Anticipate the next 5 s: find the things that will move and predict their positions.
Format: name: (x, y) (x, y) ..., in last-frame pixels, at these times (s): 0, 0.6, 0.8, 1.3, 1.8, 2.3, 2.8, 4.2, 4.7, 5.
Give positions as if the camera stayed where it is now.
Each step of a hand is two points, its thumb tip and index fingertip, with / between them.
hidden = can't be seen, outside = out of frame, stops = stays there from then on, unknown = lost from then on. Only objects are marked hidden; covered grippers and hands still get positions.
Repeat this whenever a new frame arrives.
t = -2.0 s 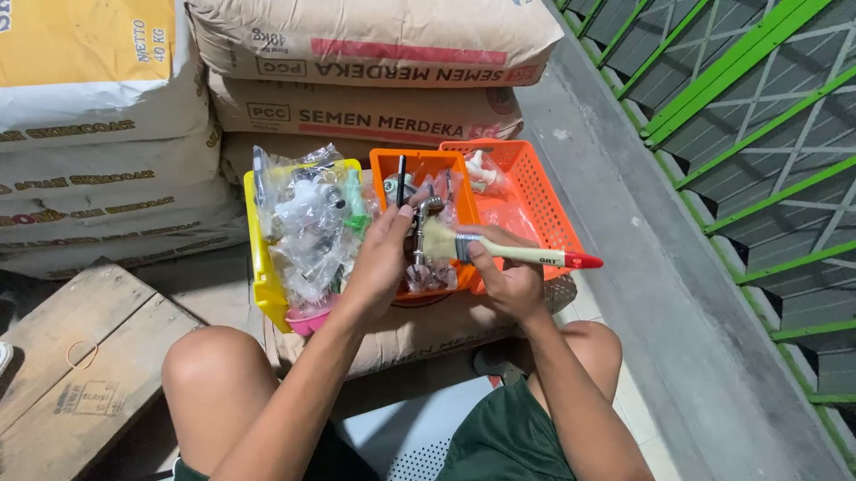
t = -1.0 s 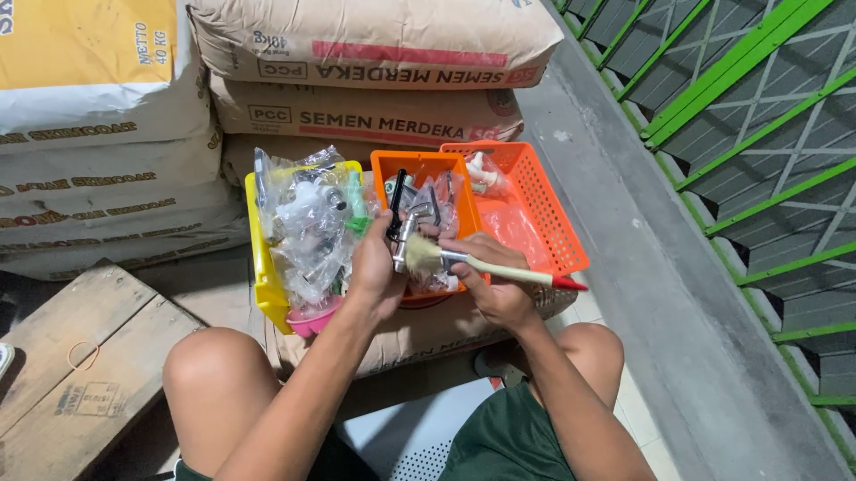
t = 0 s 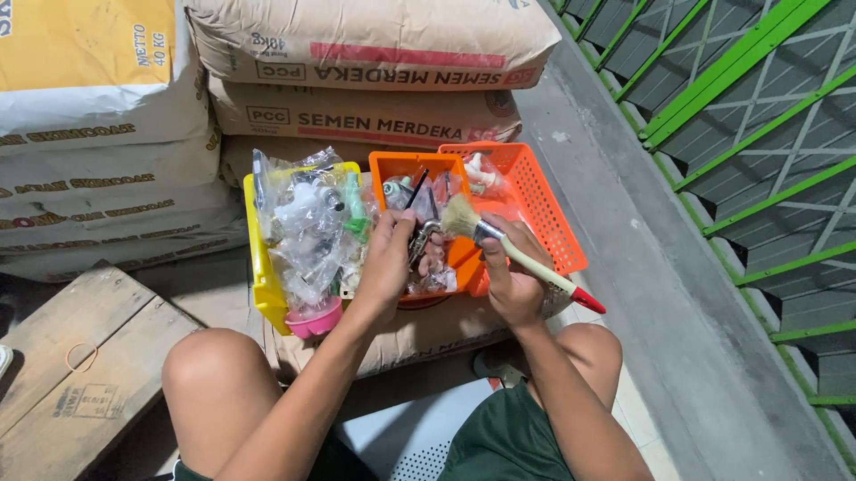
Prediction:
paintbrush with red-tipped cream handle: (519, 257) (525, 258) (523, 259) (512, 257) (510, 255) (522, 252) (516, 254) (526, 245) (516, 260) (554, 244)
chrome faucet with black lever: (417, 234) (417, 236) (412, 237) (416, 233) (427, 241) (433, 248) (434, 248) (419, 210) (411, 214) (393, 214)
left hand: (410, 210)/(424, 219) (405, 211)/(418, 223) (400, 208)/(414, 223) (404, 207)/(420, 262) (418, 209)/(431, 264) (426, 219)/(433, 264) (424, 217)/(431, 263) (429, 221)/(420, 225) (399, 202)/(421, 217) (376, 196)/(400, 209)
right hand: (486, 237)/(483, 213) (491, 239)/(484, 221) (485, 247)/(469, 236) (483, 242)/(467, 222) (481, 241)/(471, 217) (492, 234)/(486, 211) (481, 239)/(470, 218) (494, 233)/(478, 218) (478, 239)/(482, 209) (538, 224)/(533, 199)

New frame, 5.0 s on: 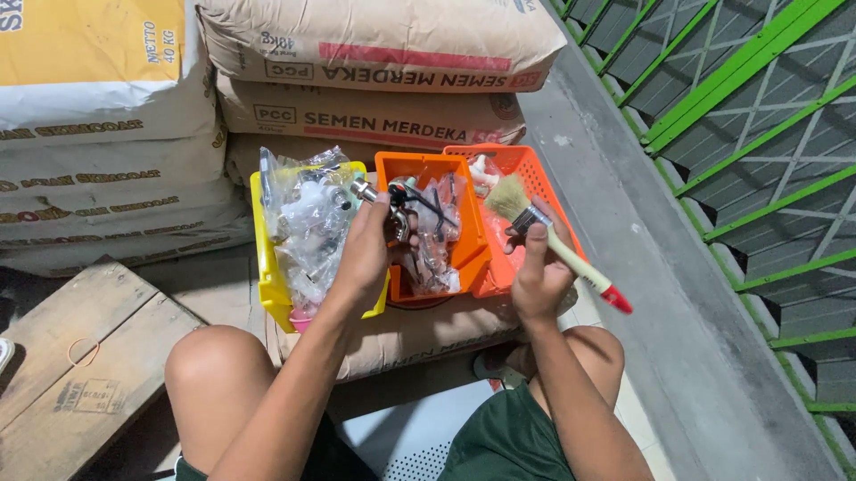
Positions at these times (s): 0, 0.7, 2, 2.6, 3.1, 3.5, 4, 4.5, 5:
paintbrush with red-tipped cream handle: (556, 246) (525, 254) (511, 262) (518, 247) (519, 245) (511, 252) (510, 254) (516, 257) (509, 257)
chrome faucet with black lever: (396, 214) (429, 255) (417, 242) (425, 249) (428, 263) (419, 267) (429, 277) (426, 255) (433, 268)
left hand: (379, 196)/(403, 209) (430, 223)/(440, 239) (404, 211)/(425, 235) (416, 216)/(422, 246) (429, 226)/(437, 253) (422, 221)/(438, 236) (429, 223)/(448, 234) (416, 212)/(449, 246) (445, 198)/(440, 215)
right hand: (541, 226)/(535, 200) (493, 235)/(483, 214) (472, 261)/(459, 245) (484, 243)/(471, 226) (484, 246)/(470, 229) (478, 253)/(463, 237) (476, 254)/(462, 239) (484, 246)/(473, 227) (483, 249)/(469, 228)

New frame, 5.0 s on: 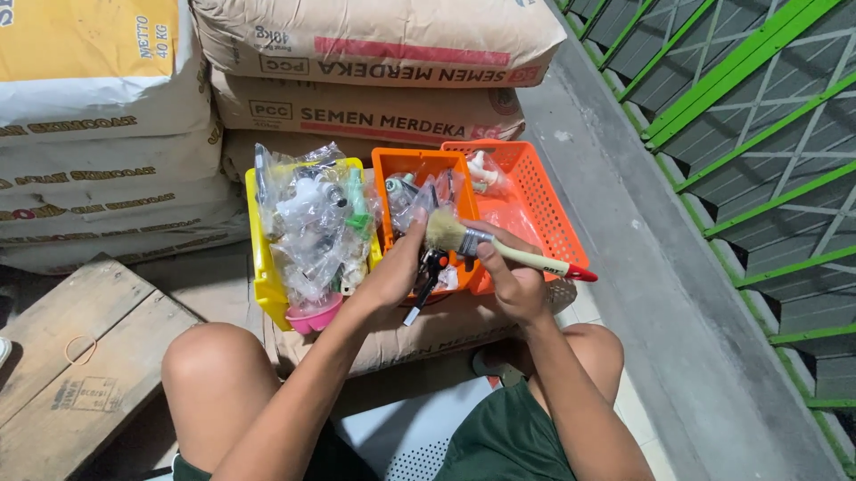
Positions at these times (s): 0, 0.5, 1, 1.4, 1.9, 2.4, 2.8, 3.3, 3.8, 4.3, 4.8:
paintbrush with red-tipped cream handle: (508, 253) (509, 254) (502, 257) (500, 255) (501, 253) (500, 256) (521, 249) (521, 251) (527, 251) (514, 254) (533, 243)
chrome faucet with black lever: (432, 263) (414, 235) (411, 243) (410, 234) (409, 229) (407, 241) (432, 250) (429, 253) (424, 245) (404, 227) (405, 224)
left hand: (444, 193)/(439, 210) (402, 197)/(437, 232) (429, 197)/(414, 203) (416, 210)/(420, 204) (402, 204)/(405, 206) (435, 197)/(420, 202) (424, 218)/(449, 236) (424, 219)/(441, 246) (431, 210)/(430, 227) (386, 197)/(421, 219) (394, 186)/(433, 214)
right hand: (483, 245)/(469, 224) (478, 250)/(464, 227) (466, 250)/(452, 230) (466, 246)/(454, 224) (460, 243)/(449, 223) (460, 250)/(446, 227) (487, 230)/(480, 207) (491, 239)/(475, 222) (501, 246)/(477, 233) (482, 251)/(463, 235) (511, 235)/(492, 222)

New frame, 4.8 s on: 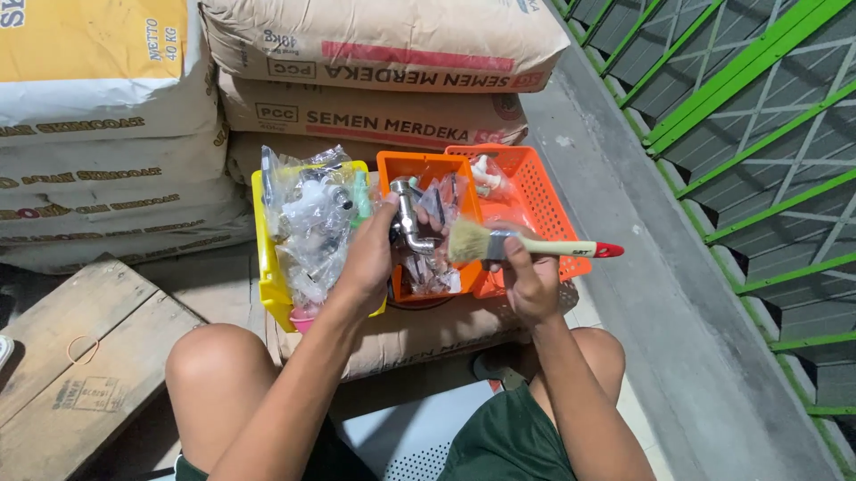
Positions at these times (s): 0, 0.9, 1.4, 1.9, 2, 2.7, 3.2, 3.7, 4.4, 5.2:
paintbrush with red-tipped cream handle: (534, 247) (521, 252) (516, 254) (520, 248) (524, 249) (502, 282) (498, 279) (491, 278) (492, 275) (485, 279)
chrome faucet with black lever: (408, 227) (410, 229) (421, 240) (426, 250) (423, 253) (409, 232) (411, 226) (410, 229) (411, 228) (425, 242)
left hand: (398, 189)/(435, 218) (392, 201)/(429, 225) (414, 209)/(435, 231) (425, 222)/(438, 232) (426, 220)/(438, 231) (408, 195)/(424, 202) (395, 204)/(418, 203) (398, 203)/(416, 199) (396, 208)/(415, 202) (427, 206)/(453, 218)
right hand: (512, 239)/(493, 226) (483, 246)/(469, 230) (487, 245)/(469, 225) (493, 247)/(470, 240) (489, 242)/(472, 232) (464, 268)/(447, 245) (467, 262)/(460, 235) (454, 264)/(448, 241) (450, 259)/(448, 234) (442, 277)/(431, 264)

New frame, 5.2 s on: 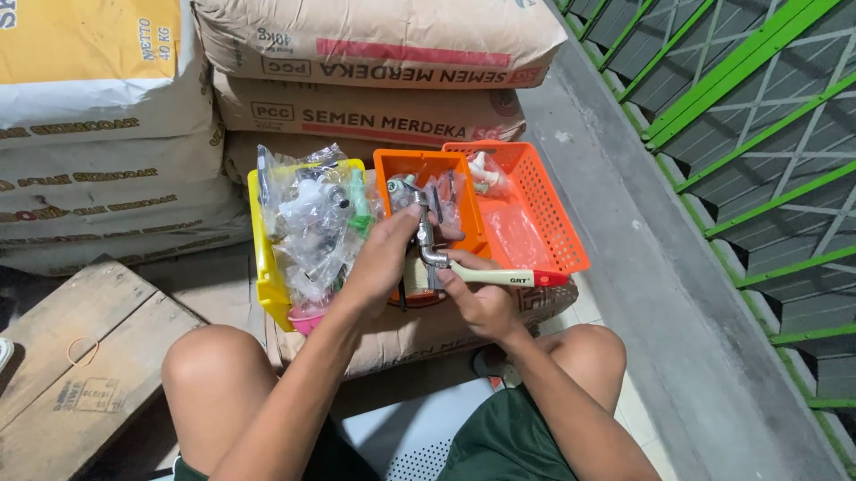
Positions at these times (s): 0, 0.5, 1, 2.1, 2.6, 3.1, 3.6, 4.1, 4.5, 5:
paintbrush with red-tipped cream handle: (484, 277) (451, 279) (426, 269) (360, 190) (379, 193) (301, 185) (365, 193) (360, 192) (373, 197) (369, 195)
chrome faucet with black lever: (423, 240) (436, 267) (439, 252) (446, 236) (459, 229) (457, 228) (455, 237) (453, 234) (465, 231) (463, 226)
left hand: (424, 205)/(451, 216) (440, 231)/(464, 246) (443, 223)/(461, 234) (347, 179)/(325, 142) (400, 198)/(408, 188) (292, 173)/(318, 172) (375, 193)/(386, 188) (373, 193)/(382, 188) (386, 196)/(394, 190) (380, 197)/(389, 189)
right hand: (440, 275)/(430, 262) (428, 297)/(428, 312) (428, 275)/(456, 299) (455, 248)/(443, 269) (471, 240)/(458, 263) (472, 238)/(455, 259) (472, 237)/(460, 265) (472, 238)/(460, 269) (485, 237)/(470, 266) (479, 240)/(466, 269)

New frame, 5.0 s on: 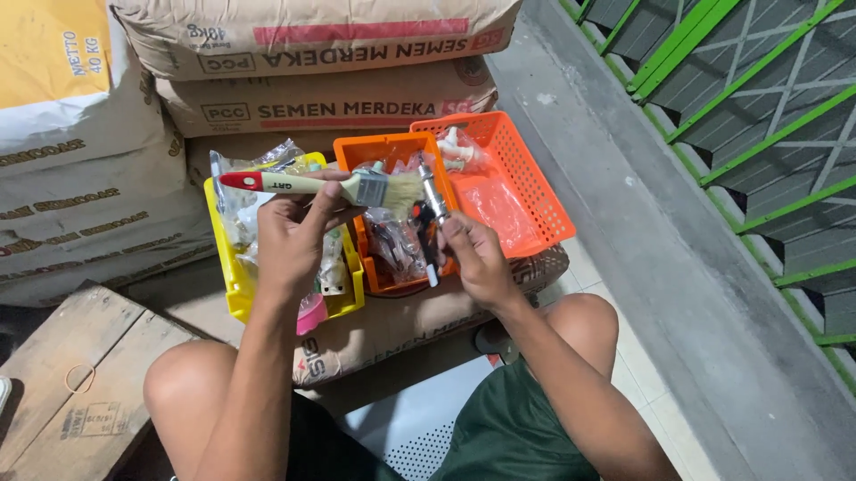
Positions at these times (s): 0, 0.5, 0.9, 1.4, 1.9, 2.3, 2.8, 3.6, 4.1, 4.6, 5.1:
paintbrush with red-tipped cream handle: (324, 186) (329, 188) (332, 198) (337, 200) (343, 203) (363, 218) (351, 205) (341, 202) (362, 205) (354, 200) (345, 191)
chrome faucet with black lever: (431, 207) (435, 207) (451, 195) (452, 192) (448, 196) (452, 193) (443, 199) (453, 196) (453, 196) (443, 200) (437, 203)
left hand: (335, 185)/(346, 177) (343, 187)/(356, 178) (339, 191)/(354, 187) (349, 195)/(360, 188) (349, 203)/(362, 200) (370, 223)/(382, 215) (365, 213)/(378, 200) (352, 204)/(364, 190) (373, 210)/(382, 195) (364, 206)/(374, 188) (353, 195)/(366, 180)
right hand: (448, 219)/(440, 251) (447, 222)/(439, 251) (457, 209)/(447, 234) (458, 206)/(447, 230) (455, 210)/(443, 236) (462, 205)/(452, 233) (457, 204)/(448, 238) (470, 193)/(458, 227) (469, 190)/(456, 225) (460, 201)/(452, 234) (452, 208)/(444, 241)

